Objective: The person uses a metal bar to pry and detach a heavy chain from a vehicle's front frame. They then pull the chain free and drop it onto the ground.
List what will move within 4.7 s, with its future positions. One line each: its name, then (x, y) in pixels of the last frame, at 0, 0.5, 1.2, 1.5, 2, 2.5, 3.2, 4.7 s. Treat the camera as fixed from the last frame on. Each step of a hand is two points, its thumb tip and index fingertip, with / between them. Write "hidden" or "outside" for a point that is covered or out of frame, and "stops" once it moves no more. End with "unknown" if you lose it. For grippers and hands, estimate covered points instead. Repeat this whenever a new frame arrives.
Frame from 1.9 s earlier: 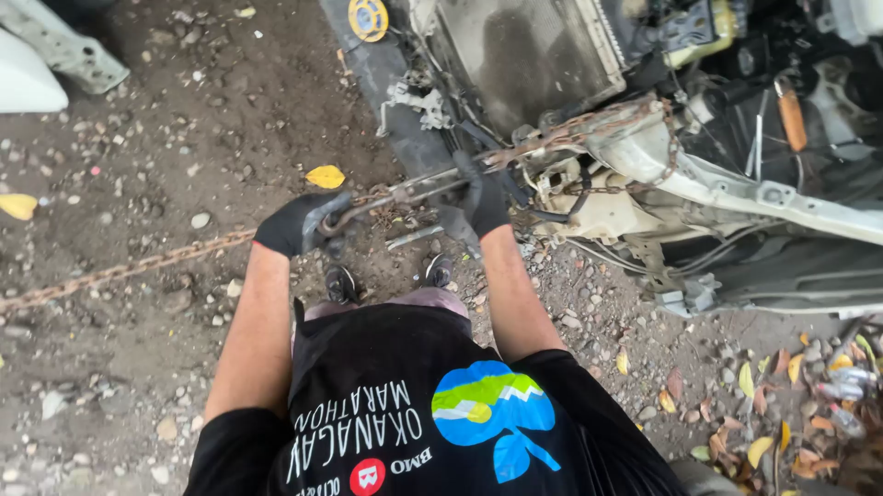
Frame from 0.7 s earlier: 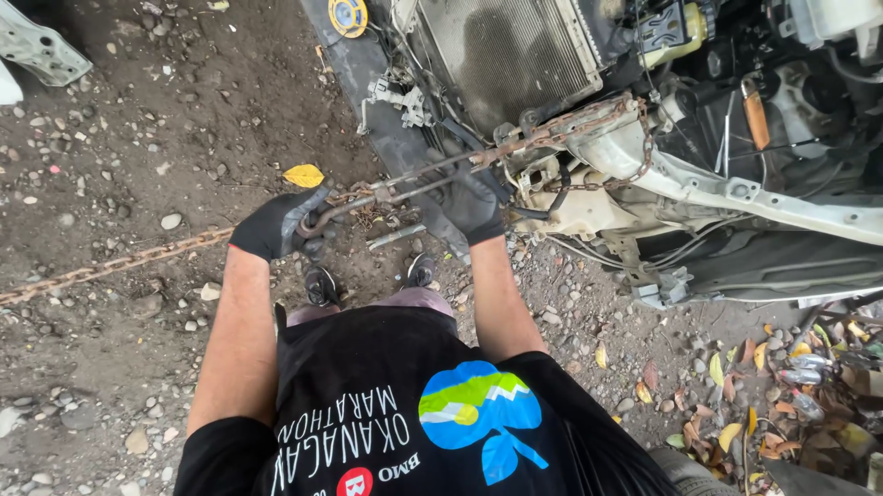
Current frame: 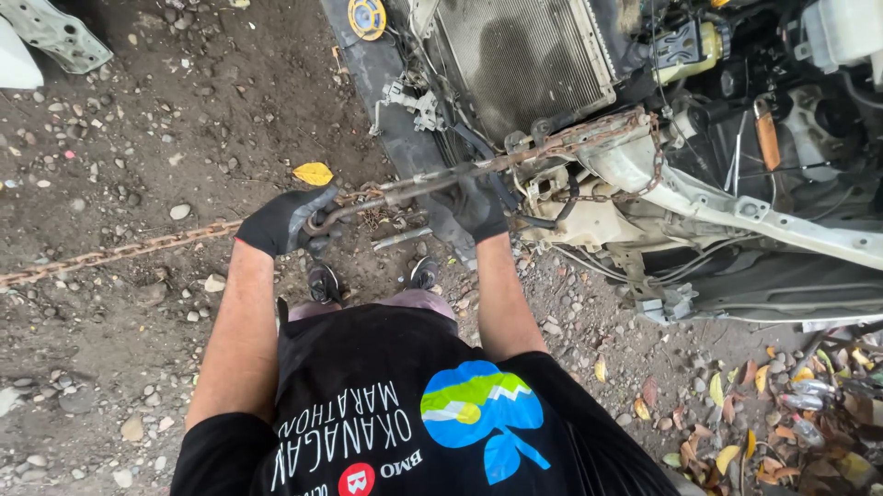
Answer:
left hand: (330, 184)/(340, 219) (327, 182)/(342, 217) (319, 183)/(333, 211) (318, 183)/(332, 206) (321, 186)/(334, 206) (317, 191)/(330, 218) (314, 187)/(325, 214) (414, 181)/(411, 207)
right hand: (466, 174)/(454, 174) (483, 172)/(454, 174) (460, 158)/(445, 160) (458, 160)/(441, 173) (462, 166)/(448, 174) (457, 168)/(447, 185) (451, 153)/(447, 162) (485, 165)/(475, 153)

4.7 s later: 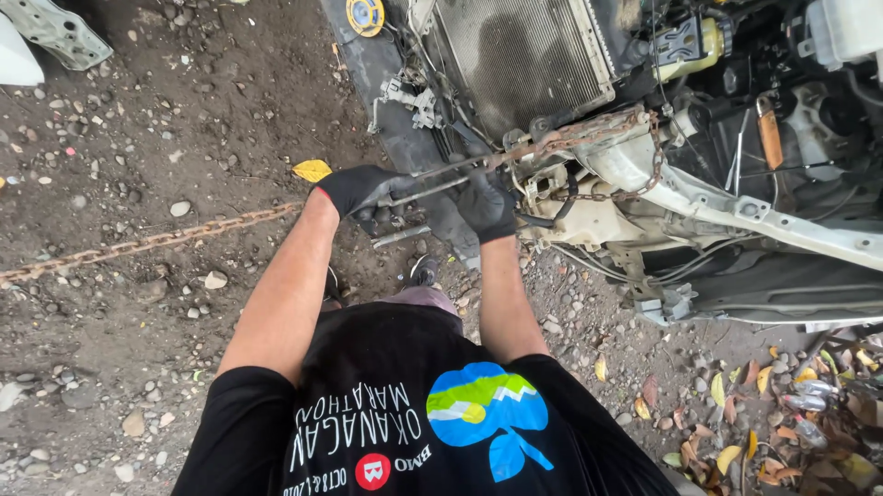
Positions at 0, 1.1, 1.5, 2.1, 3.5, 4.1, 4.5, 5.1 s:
metal turnbuckle with hook ends: (430, 182) (427, 176) (420, 177) (424, 182) (412, 192) (408, 188) (399, 180) (387, 183)
left hand: (411, 181)/(407, 206) (415, 213)/(396, 181) (408, 179)/(395, 204) (404, 180)/(405, 207) (416, 201)/(413, 210) (401, 207)/(387, 202) (390, 197)/(383, 194) (363, 195)/(362, 193)
right hand: (482, 165)/(473, 152) (451, 148)/(451, 148) (459, 151)/(444, 156) (469, 154)/(433, 142) (412, 212)/(407, 177) (414, 212)/(408, 196) (398, 191)/(404, 180) (378, 195)/(378, 172)

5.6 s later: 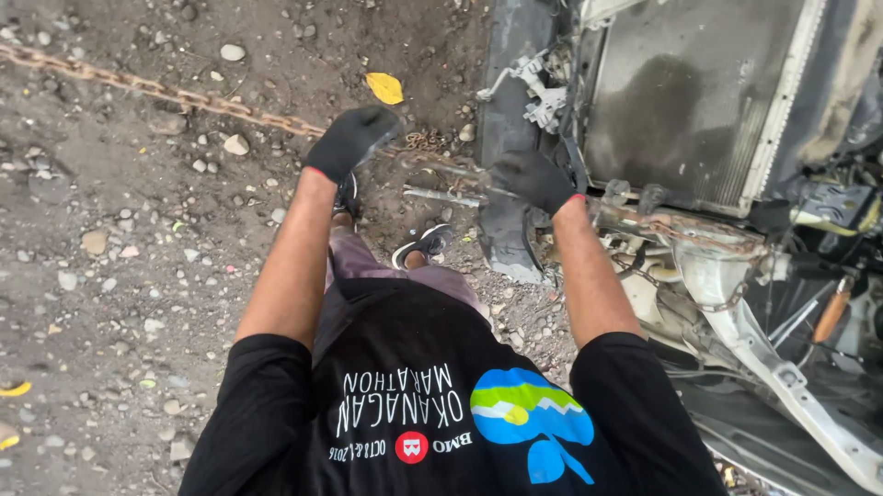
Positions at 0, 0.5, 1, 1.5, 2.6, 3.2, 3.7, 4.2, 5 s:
metal turnbuckle with hook ends: (490, 179) (492, 197) (488, 189) (501, 181) (507, 184) (483, 171) (508, 177) (514, 169) (519, 184)
long rusty chain: (235, 109) (235, 109) (235, 109) (235, 109) (235, 109) (235, 109) (258, 121) (248, 102) (246, 120)
left hand: (395, 135)/(400, 133) (408, 178)/(411, 195) (399, 160)/(408, 181) (405, 146)/(403, 159) (395, 151)/(401, 158) (398, 136)/(399, 146) (363, 163)/(349, 150) (360, 162)/(349, 122) (369, 178)/(348, 160)
right hand: (491, 176)/(494, 173) (472, 205)/(484, 188) (481, 196)/(490, 188) (480, 190)/(494, 162) (494, 181)/(515, 150) (456, 168)/(451, 160) (453, 159)/(459, 151) (454, 153)/(454, 143) (433, 165)/(436, 159)

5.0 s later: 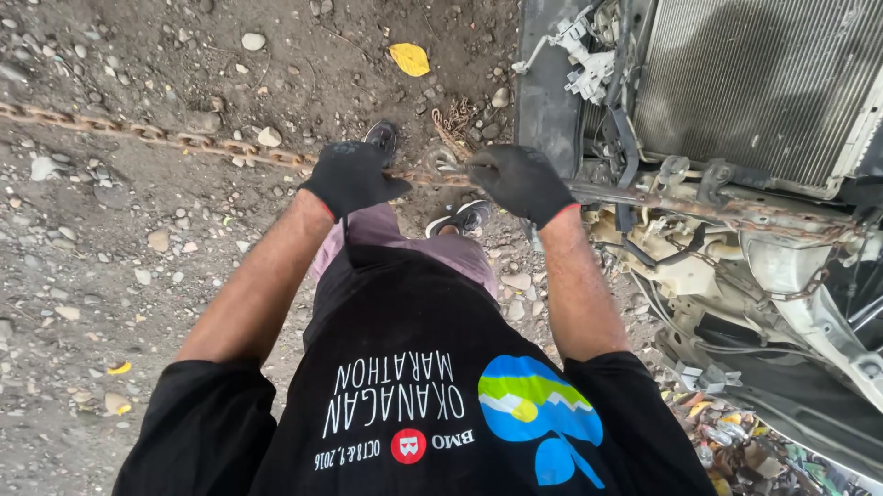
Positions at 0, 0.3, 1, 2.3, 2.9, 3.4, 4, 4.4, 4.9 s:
metal turnbuckle with hook ends: (566, 187) (556, 189) (562, 166) (533, 193) (536, 178) (592, 158) (585, 158) (585, 175) (585, 189)
long rusty chain: (283, 158) (290, 167) (297, 138) (384, 168) (355, 156) (376, 158) (385, 149) (373, 139) (363, 154)
left hand: (407, 189)/(384, 171) (409, 190)/(390, 180) (419, 162)/(407, 143) (420, 187)/(425, 185) (439, 149)/(432, 153) (474, 130)/(471, 132) (459, 116)/(465, 120) (451, 134)/(453, 140) (442, 165)/(432, 160)
right hand: (472, 174)/(474, 164) (448, 164)/(457, 164) (450, 123)/(467, 135) (411, 222)/(399, 203) (369, 154)/(353, 167) (380, 144)/(364, 148) (377, 123)/(361, 121) (359, 125)/(348, 132) (357, 140)/(351, 149)

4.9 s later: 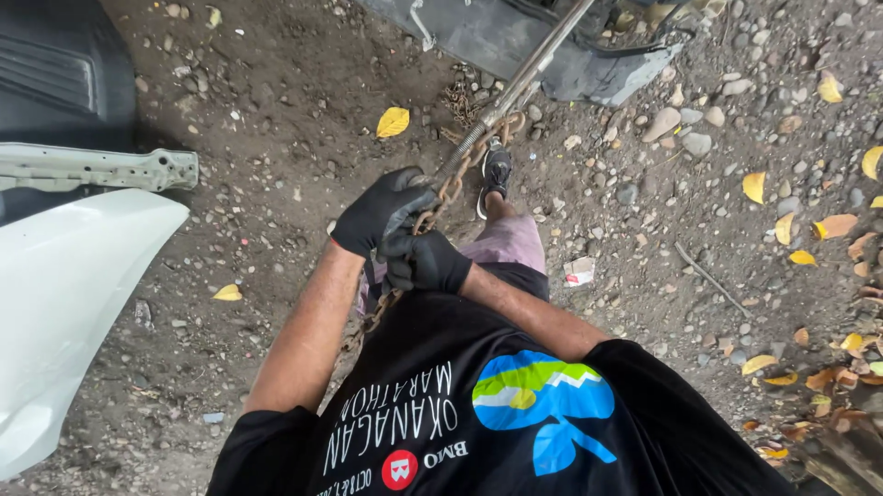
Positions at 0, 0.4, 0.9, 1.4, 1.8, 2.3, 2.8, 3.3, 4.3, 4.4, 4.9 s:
metal turnbuckle with hook ends: (531, 72) (540, 76) (530, 106) (526, 71) (522, 53) (538, 49) (549, 60) (555, 65) (549, 68) (555, 68) (557, 72)
long rusty chain: (419, 229) (431, 249) (441, 256) (428, 240) (420, 236) (425, 236) (439, 243) (445, 245) (437, 250) (439, 248) (455, 258)
left hand: (434, 198)/(428, 201) (444, 196)/(451, 186) (452, 208)/(461, 203) (426, 183)/(430, 179) (419, 183)/(423, 174) (422, 186)/(431, 159) (453, 187)/(450, 205) (468, 195)/(463, 210) (474, 204)/(441, 210) (477, 205)/(440, 204) (490, 215)/(463, 220)
right hand: (386, 247)/(389, 255) (421, 230)/(413, 241) (470, 229)/(438, 237) (449, 206)/(426, 235) (442, 200)/(417, 229) (445, 200)/(417, 234) (461, 211)/(429, 238) (463, 214)/(438, 251) (443, 211)/(426, 253) (445, 218)/(430, 258) (459, 228)/(443, 265)

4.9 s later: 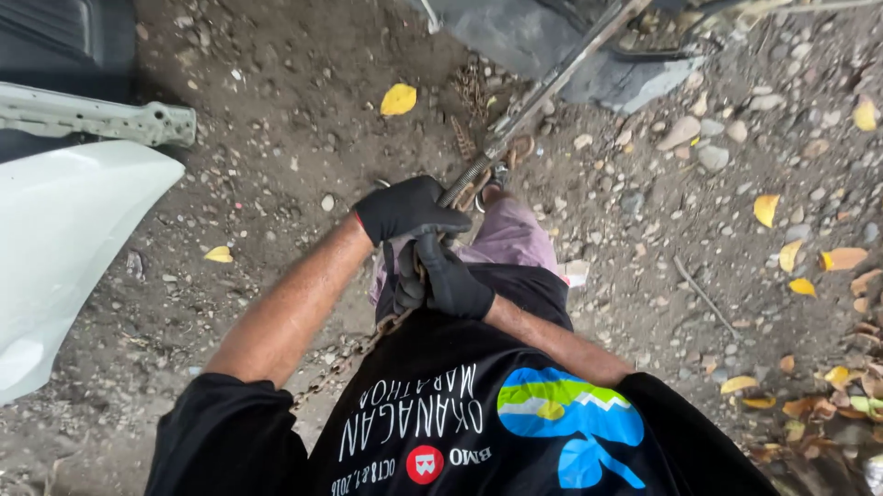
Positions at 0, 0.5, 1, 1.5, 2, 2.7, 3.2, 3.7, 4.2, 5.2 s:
metal turnbuckle with hook ends: (555, 80) (538, 113) (532, 99) (529, 102) (548, 96) (559, 97) (551, 94) (548, 77) (542, 99) (516, 122)
long rusty chain: (419, 267) (420, 270) (412, 268) (417, 256) (420, 258) (437, 249) (427, 245) (424, 242) (416, 257) (399, 264)
left hand: (464, 225)/(438, 223) (471, 242)/(461, 236) (459, 226)/(450, 234) (462, 214)/(457, 223) (466, 225)/(453, 230) (463, 179)/(490, 210) (472, 192)/(474, 206) (468, 203)/(459, 203) (468, 199)/(473, 204) (462, 209)/(457, 211)
right hand: (427, 237)/(408, 271) (432, 242)/(415, 282) (418, 237)/(401, 275) (392, 258)/(402, 276) (386, 264)/(412, 278) (406, 287)/(425, 290) (409, 284)/(427, 288) (389, 282)/(408, 283) (446, 229)/(404, 236) (408, 267)/(387, 239)

